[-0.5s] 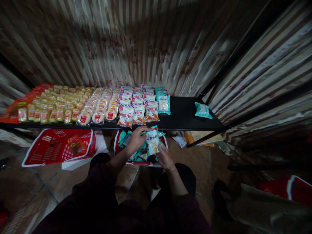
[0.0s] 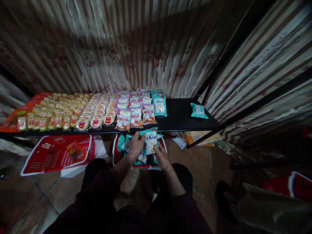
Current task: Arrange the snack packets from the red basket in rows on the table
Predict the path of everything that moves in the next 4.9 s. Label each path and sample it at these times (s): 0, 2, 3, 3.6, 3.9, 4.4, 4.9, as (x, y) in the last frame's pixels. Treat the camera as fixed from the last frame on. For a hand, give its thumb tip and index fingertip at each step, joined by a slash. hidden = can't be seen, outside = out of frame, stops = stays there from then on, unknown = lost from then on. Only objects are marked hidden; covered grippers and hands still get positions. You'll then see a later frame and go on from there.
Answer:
teal snack packet: (151, 141) (156, 123) (152, 122) (152, 121) (156, 121) (161, 119) (166, 114)
left hand: (147, 135)/(143, 138) (152, 126)/(150, 122) (155, 128)/(150, 120) (152, 125)/(151, 120) (152, 127)/(151, 121) (156, 129)/(156, 121) (162, 128)/(163, 119)

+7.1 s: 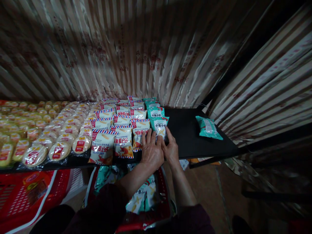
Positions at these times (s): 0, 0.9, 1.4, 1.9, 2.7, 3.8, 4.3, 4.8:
teal snack packet: (136, 200) (136, 200) (136, 200) (133, 196) (137, 189) (139, 181) (144, 177) (140, 178)
left hand: (162, 147)/(161, 137) (157, 156)/(159, 141) (136, 187)/(141, 172) (133, 204)/(134, 179) (133, 189)/(129, 171) (138, 178)/(135, 169) (141, 176)/(138, 165) (143, 182)/(134, 169)
right hand: (161, 138)/(166, 128) (165, 139)/(167, 129) (151, 160)/(146, 153) (139, 188)/(137, 174) (146, 177)/(144, 172) (149, 181)/(145, 160) (153, 177)/(152, 159) (148, 183)/(149, 178)

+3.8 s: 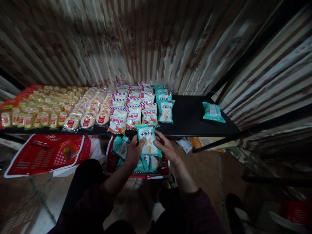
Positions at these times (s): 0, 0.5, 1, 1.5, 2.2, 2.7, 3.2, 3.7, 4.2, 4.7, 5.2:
teal snack packet: (148, 140) (151, 136) (148, 138) (151, 138) (157, 137) (157, 138) (150, 139) (151, 135) (165, 126) (171, 117) (170, 116)
left hand: (147, 138)/(145, 135) (149, 135)/(147, 132) (150, 141)/(144, 134) (148, 144)/(149, 136) (150, 150)/(154, 143) (155, 152)/(153, 138) (156, 149)/(149, 139) (151, 139)/(149, 136) (161, 134)/(155, 125) (167, 130)/(161, 118) (165, 129)/(161, 118)
right hand: (155, 142)/(152, 131) (158, 139)/(158, 130) (154, 144)/(155, 142) (157, 142)/(151, 136) (159, 142)/(155, 137) (167, 140)/(158, 134) (158, 143)/(157, 130) (157, 143)/(155, 133) (169, 135)/(169, 126) (174, 125)/(175, 119) (173, 124)/(174, 118)

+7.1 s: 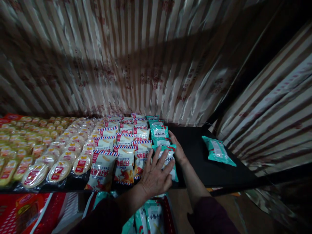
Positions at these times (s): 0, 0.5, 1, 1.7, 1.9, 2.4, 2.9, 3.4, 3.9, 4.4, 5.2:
teal snack packet: (167, 161) (163, 159) (164, 159) (163, 159) (164, 159) (163, 157) (159, 166) (161, 165) (160, 161) stops
left hand: (170, 177)/(174, 161) (168, 175)/(169, 158) (167, 171)/(169, 155) (167, 172)/(168, 155) (167, 171)/(168, 153) (166, 171)/(167, 154) (127, 190)/(128, 172) (103, 196)/(100, 179) (101, 189)/(98, 174) (105, 179)/(99, 165) (102, 183)/(98, 166)
right hand: (171, 136)/(168, 132) (166, 136)/(165, 131) (165, 122)/(158, 122) unknown

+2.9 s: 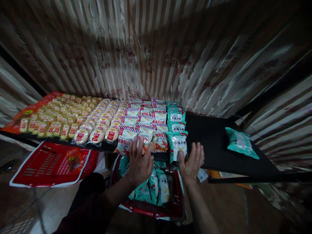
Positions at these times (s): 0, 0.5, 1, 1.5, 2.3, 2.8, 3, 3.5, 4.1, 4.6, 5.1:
teal snack packet: (178, 146) (180, 145) (180, 142) (180, 141) (180, 143) (180, 141) stops
left hand: (151, 157)/(154, 144) (130, 159)/(130, 146) (129, 153)/(128, 142) (132, 148)/(129, 136) (130, 150)/(127, 137) (129, 150)/(127, 138) (129, 150)/(127, 137) (129, 149)/(126, 136) (129, 148)/(126, 137) (130, 143)/(124, 133) (131, 143)/(126, 132)
right hand: (180, 152)/(193, 143) (171, 151)/(183, 142) (173, 147)/(183, 138) (172, 146)/(182, 137) (172, 149)/(187, 141) (172, 147)/(186, 139) (171, 146)/(186, 138) (169, 150)/(188, 142) (172, 152)/(188, 143) (170, 151)/(181, 141) (165, 151)/(168, 143)

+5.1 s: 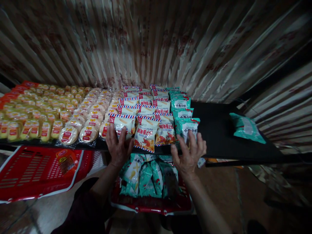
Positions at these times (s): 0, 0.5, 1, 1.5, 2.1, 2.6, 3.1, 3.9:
teal snack packet: (133, 174) (133, 174) (133, 174) (133, 174) (135, 175) (152, 200) (151, 194) (153, 193)
left hand: (132, 139)/(125, 127) (131, 141)/(128, 129) (130, 140)/(127, 129) (135, 166)/(143, 161) (133, 178)/(132, 167) (145, 212)/(147, 197) (148, 188)/(145, 177) (144, 179)/(143, 175)
right hand: (172, 145)/(177, 135) (155, 151)/(151, 142) (155, 151)/(149, 142) (157, 164)/(149, 157) (147, 186)/(145, 169) (160, 191)/(159, 176) (159, 196)/(160, 172) (165, 207)/(159, 180)

